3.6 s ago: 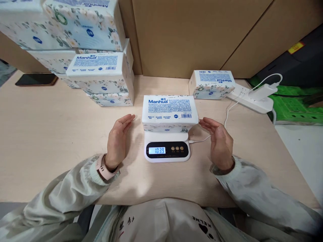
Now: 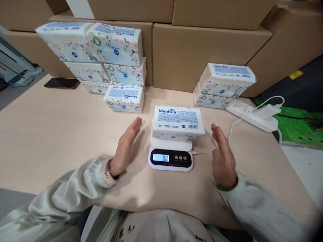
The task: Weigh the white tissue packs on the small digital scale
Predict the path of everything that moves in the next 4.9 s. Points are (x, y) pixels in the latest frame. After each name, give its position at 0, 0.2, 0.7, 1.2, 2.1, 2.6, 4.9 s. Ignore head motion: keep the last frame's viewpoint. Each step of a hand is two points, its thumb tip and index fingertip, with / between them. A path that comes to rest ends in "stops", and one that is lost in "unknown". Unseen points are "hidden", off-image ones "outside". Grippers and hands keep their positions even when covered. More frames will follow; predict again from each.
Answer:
left hand: (134, 127)/(141, 116) (129, 130)/(137, 122) (127, 128)/(136, 123) (129, 127)/(135, 123) (128, 127)/(136, 123) (130, 127)/(136, 123) (92, 83)/(119, 90)
right hand: (212, 147)/(217, 125) (223, 149)/(224, 128) (222, 153)/(212, 133) (223, 154)/(210, 136) (223, 153)/(210, 137) (222, 152)/(209, 138) (134, 80)/(131, 92)

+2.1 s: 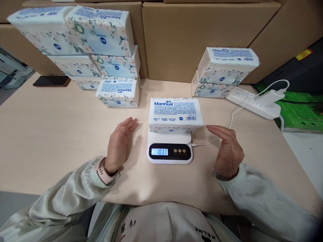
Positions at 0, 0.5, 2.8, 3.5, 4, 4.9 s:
white floral tissue pack: (118, 92) (118, 92) (119, 92) (174, 117) stops
left hand: (123, 124)/(132, 119) (125, 124)/(132, 120) (79, 79)/(111, 85) (125, 120)/(135, 110) (116, 121)/(127, 116) (117, 122)/(126, 117)
right hand: (223, 144)/(210, 129) (222, 144)/(208, 130) (124, 72)/(123, 87) (227, 135)/(220, 117) (233, 138)/(222, 123) (236, 140)/(218, 125)

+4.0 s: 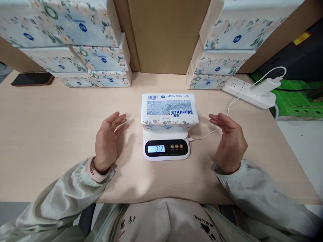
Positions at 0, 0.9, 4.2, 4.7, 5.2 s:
white floral tissue pack: (78, 20) (78, 20) (95, 21) (172, 104) (240, 77)
left hand: (107, 120)/(119, 114) (107, 121)/(118, 116) (50, 9)/(56, 18) (137, 128)/(141, 105) (117, 124)/(119, 119)

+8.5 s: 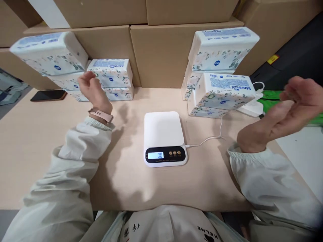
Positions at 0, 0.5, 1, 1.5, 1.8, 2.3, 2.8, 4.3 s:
white floral tissue pack: (111, 73) (111, 73) (123, 77) (166, 125) (165, 124) (165, 124) (165, 124) (199, 98)

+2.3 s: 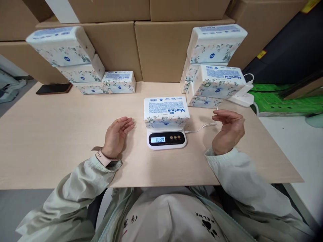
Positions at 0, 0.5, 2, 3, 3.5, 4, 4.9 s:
white floral tissue pack: (166, 112) (166, 112) (197, 81) (241, 60) stops
white floral tissue pack: (119, 82) (119, 82) (119, 82) (124, 81) (123, 93) (132, 74) (166, 110)
left hand: (126, 121)/(126, 120) (127, 122)/(126, 121) (173, 93)/(178, 77) (128, 69)/(126, 73) (108, 75)/(109, 79) (110, 86)/(124, 84) (126, 117)/(133, 115)
right hand: (241, 120)/(218, 116) (237, 123)/(215, 116) (206, 103)/(225, 71) unknown

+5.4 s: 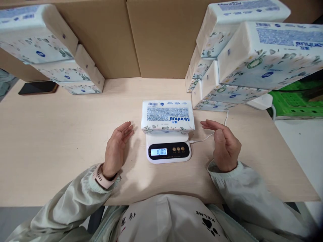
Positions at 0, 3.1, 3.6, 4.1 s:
white floral tissue pack: (35, 35) (35, 35) (74, 44) (100, 1)
white floral tissue pack: (65, 70) (65, 70) (85, 77) (110, 80)
right hand: (215, 131)/(206, 121) (167, 80)/(161, 72) (105, 41)/(101, 47) unknown

